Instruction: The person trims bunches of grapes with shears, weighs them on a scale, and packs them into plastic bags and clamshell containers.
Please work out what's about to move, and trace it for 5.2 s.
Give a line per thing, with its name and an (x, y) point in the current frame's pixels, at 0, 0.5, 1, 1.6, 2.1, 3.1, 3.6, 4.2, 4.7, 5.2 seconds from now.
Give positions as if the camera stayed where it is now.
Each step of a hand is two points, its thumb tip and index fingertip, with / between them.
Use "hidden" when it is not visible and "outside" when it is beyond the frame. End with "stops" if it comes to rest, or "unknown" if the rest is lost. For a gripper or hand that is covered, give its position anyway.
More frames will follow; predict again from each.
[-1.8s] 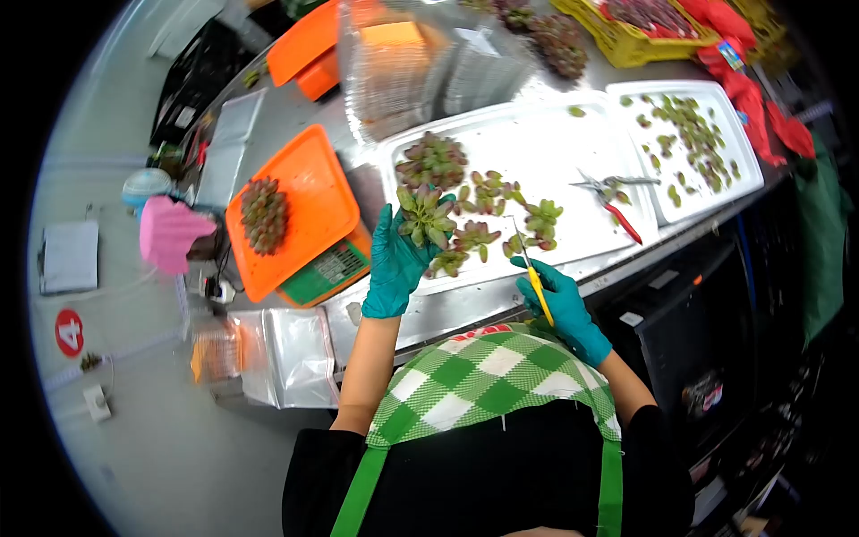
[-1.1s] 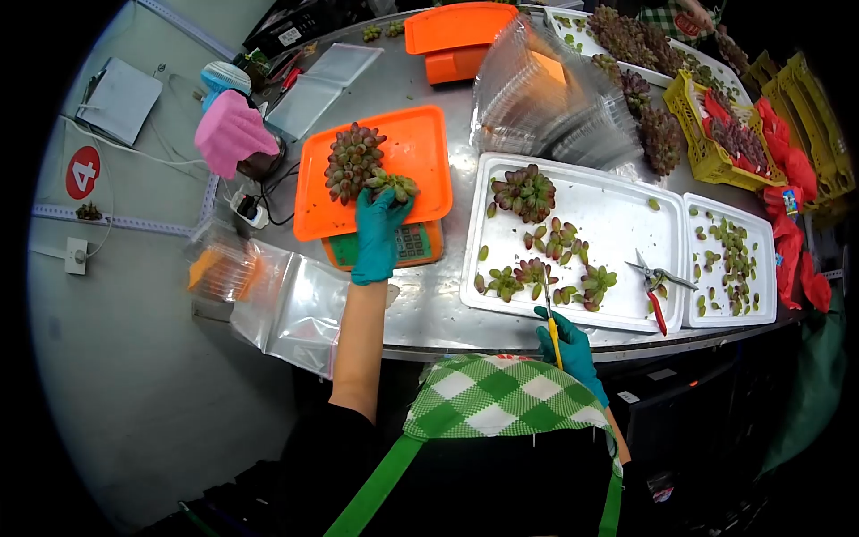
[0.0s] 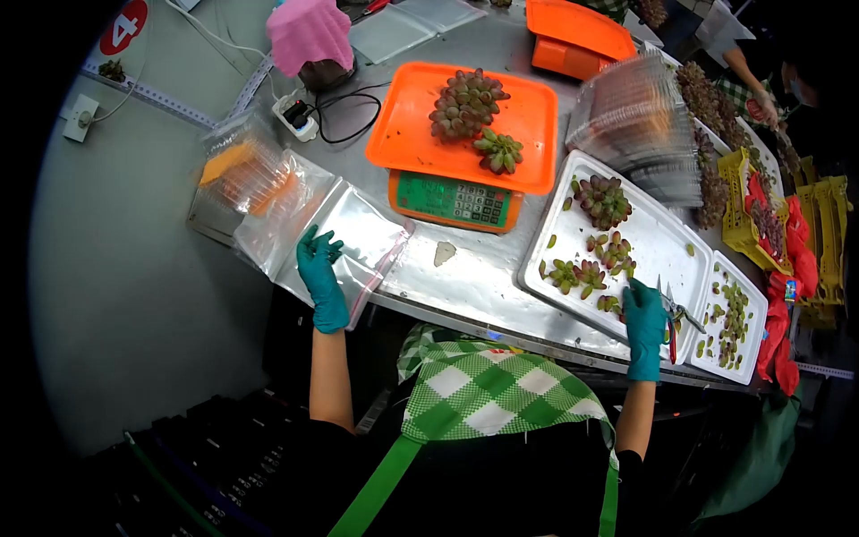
clear plastic bag: hidden (271, 219) (263, 222) (249, 218) (275, 219) (377, 151) (471, 123) (568, 50) (605, 5) (561, 12)
left hand: (325, 238)/(318, 228) (215, 200)/(210, 193) (242, 238)/(232, 227) (265, 298)/(269, 272) (326, 247)/(317, 218) (342, 180)/(297, 150) (508, 217)/(527, 161) (550, 245)/(591, 200) (507, 216)/(483, 157) (451, 160)/(398, 113)
right hand: (627, 293)/(634, 284) (437, 238)/(436, 226) (333, 268)/(328, 256) (266, 209)/(270, 203) (338, 265)/(319, 215) (493, 213)/(507, 145) (503, 139)/(477, 119) (556, 18)/outside outside (498, 60)/outside

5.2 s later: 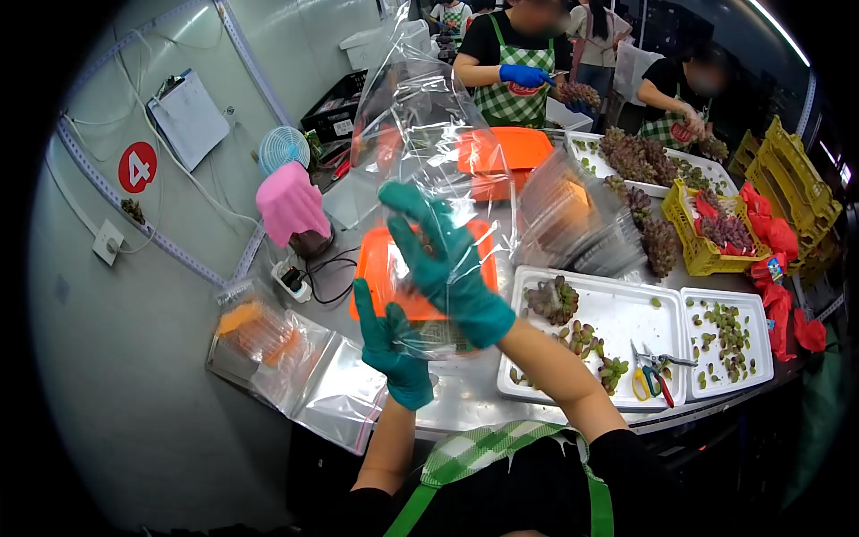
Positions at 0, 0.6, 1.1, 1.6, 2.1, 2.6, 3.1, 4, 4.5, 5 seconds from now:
large purple grape bunch: (416, 259) (416, 259) (416, 259) (416, 259) (414, 256) (434, 230) (649, 317) (692, 371) (692, 375) (723, 350)
clear plastic bag: (427, 188) (418, 196) (405, 186) (342, 165) (331, 210) (371, 179) (583, 200) (707, 293) (741, 315) (750, 360)
left hand: (384, 310)/(349, 286) (391, 302)/(347, 277) (368, 282)/(349, 259) (300, 267)/(312, 255) (376, 247)/(389, 238) (375, 210)/(389, 195) (523, 159)/(514, 134) (721, 294)/(694, 286) (711, 337)/(728, 319) (703, 391)/(743, 387)
right hand: (384, 249)/(394, 190) (389, 246)/(391, 156) (382, 231)/(360, 168) (399, 381)/(367, 361) (400, 254)/(442, 237) (446, 208)/(431, 211) (681, 321)/(652, 288) (743, 384)/(715, 351) (724, 387)/(711, 363) (728, 380)/(732, 366)

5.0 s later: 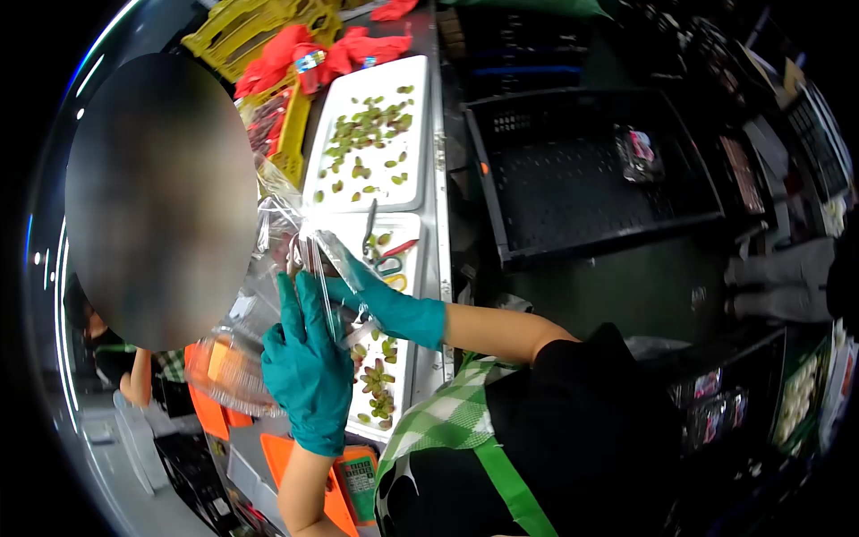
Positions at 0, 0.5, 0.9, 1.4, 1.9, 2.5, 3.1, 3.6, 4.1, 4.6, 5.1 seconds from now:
small green-purple grape cluster: (316, 481) (316, 481) (316, 481) (316, 481) (316, 481) (316, 481) (316, 481) (304, 466) (259, 434) (327, 472) (293, 439)
large purple grape bunch: (298, 255) (305, 233) (307, 240) (288, 219) (279, 238) (285, 497) outside outside outside outside outside
clear plastic bag: (289, 235) (272, 216) (267, 220) (254, 226) (290, 261) (302, 471) outside outside outside (325, 532) (310, 509)
left hand: (323, 331)/(306, 275) (357, 308)/(339, 265) (381, 341)/(347, 302) (375, 337)/(349, 310) (397, 411)/(374, 362) (300, 515)/(283, 479) outside outside outside outside outside
right hand: (314, 274)/(317, 236) (315, 220)/(294, 243) (302, 216)/(292, 226) (288, 190)/(259, 193) (261, 234)/(260, 220) (293, 498)/(255, 479) (304, 497)/(310, 487) (288, 487)/(286, 487) (242, 466)/(234, 477) (287, 501)/(301, 507) (271, 471)/(270, 490)

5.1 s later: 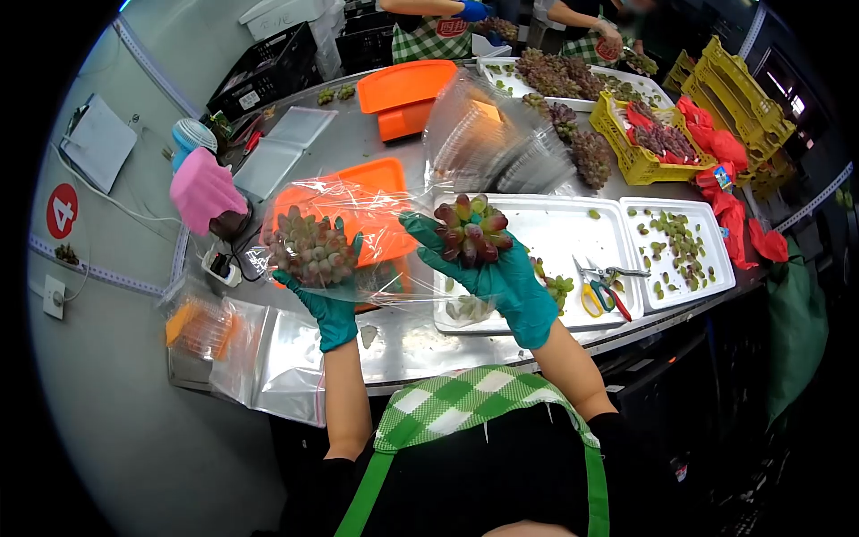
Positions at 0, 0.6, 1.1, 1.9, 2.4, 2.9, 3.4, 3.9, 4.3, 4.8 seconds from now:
small green-purple grape cluster: (471, 230) (465, 295) (424, 277) (409, 258) (391, 216) (423, 260) (451, 234) (471, 210) hidden hidden
large purple grape bunch: (311, 247) (302, 251) (366, 257) (377, 267) (353, 241) (407, 267) (423, 227) (471, 228) (482, 261) (479, 300)
clear plastic bag: (360, 244) (343, 250) (415, 274) (422, 272) (428, 256) (422, 270) (490, 214) (486, 196) (483, 257) (481, 298)
left hand: (273, 271)/(300, 225) (267, 279)/(290, 232) (311, 273)/(347, 235) (375, 259)/(367, 233) (346, 258)/(354, 219) (388, 293)/(425, 248) (350, 263)/(404, 205) (419, 248)/(435, 188) (476, 232)/(450, 174) (419, 281)/(458, 274)
right hand: (475, 219)/(428, 209) (462, 281)/(428, 288) (423, 262)/(408, 262) (413, 273)/(403, 229) (599, 217)/(620, 187) (399, 303)/(394, 248) (463, 209)/(459, 163) (542, 198)/(545, 158) (494, 228)/(459, 215) (478, 298)/(460, 287)

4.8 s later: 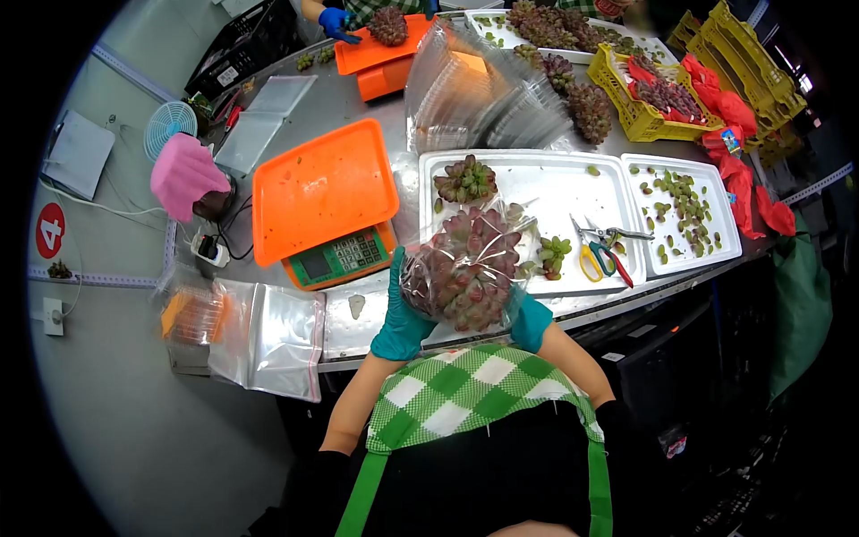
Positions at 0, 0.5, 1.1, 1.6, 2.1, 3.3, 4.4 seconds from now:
large purple grape bunch: (464, 268) (467, 279) (363, 276) (283, 410) (280, 424) (293, 187) (295, 190)
clear plastic bag: (466, 266) (470, 270) (362, 271) (281, 406) (276, 418) (293, 185) (295, 190)
clear labeled clamshell container: (192, 313) (192, 313) (192, 313) (174, 318) (152, 306) (299, 189) (296, 186)
left hand: (396, 252)/(440, 241) (400, 270)/(436, 250) (352, 282)/(356, 246) (282, 396)/(260, 388) (280, 412)/(263, 406) (265, 155)/(284, 153) (240, 169)/(235, 162)
right hand: (463, 267)/(444, 254) (494, 229)/(484, 218) (354, 114)/(341, 116) (162, 316)/(155, 304) (153, 295)/(146, 301) (314, 185)/(327, 173) (326, 150)/(338, 128)

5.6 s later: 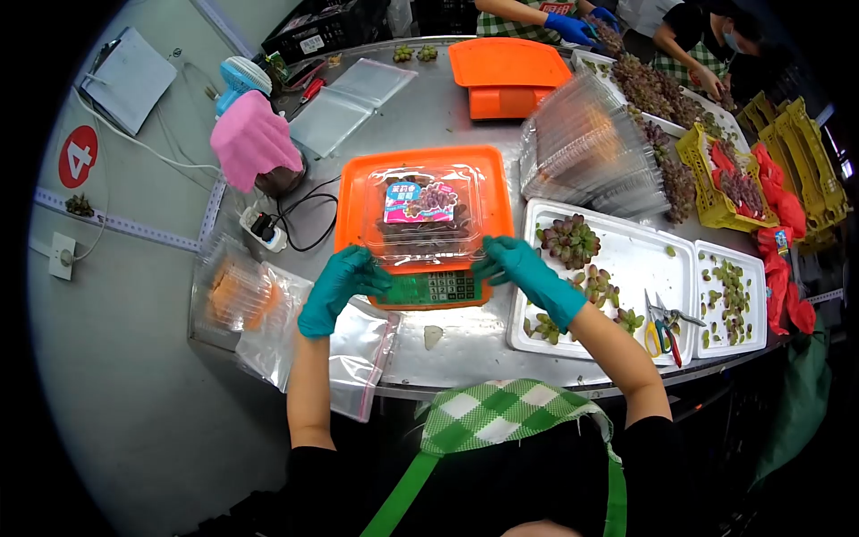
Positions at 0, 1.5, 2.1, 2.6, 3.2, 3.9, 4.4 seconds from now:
large purple grape bunch: (423, 217) (675, 469) (666, 475) (666, 475) (666, 475) hidden hidden
clear plastic bag: (423, 217) (675, 469) (666, 475) (666, 475) (666, 475) hidden hidden
clear labeled clamshell container: (423, 215) (675, 471) (668, 475) (668, 475) (668, 475) hidden hidden
left hand: (364, 251)/(375, 259) (697, 448)/(693, 439) (656, 420)/(655, 410) (577, 402)/(579, 390) (607, 351)/(609, 343) (699, 196)/(676, 185) (699, 183)/(701, 187)
right hand: (482, 242)/(479, 250) (675, 484)/(668, 472) (688, 468)/(683, 468) (671, 355)/(670, 341) (680, 310)/(672, 303) (706, 190)/(702, 196) (716, 189)/(721, 186)

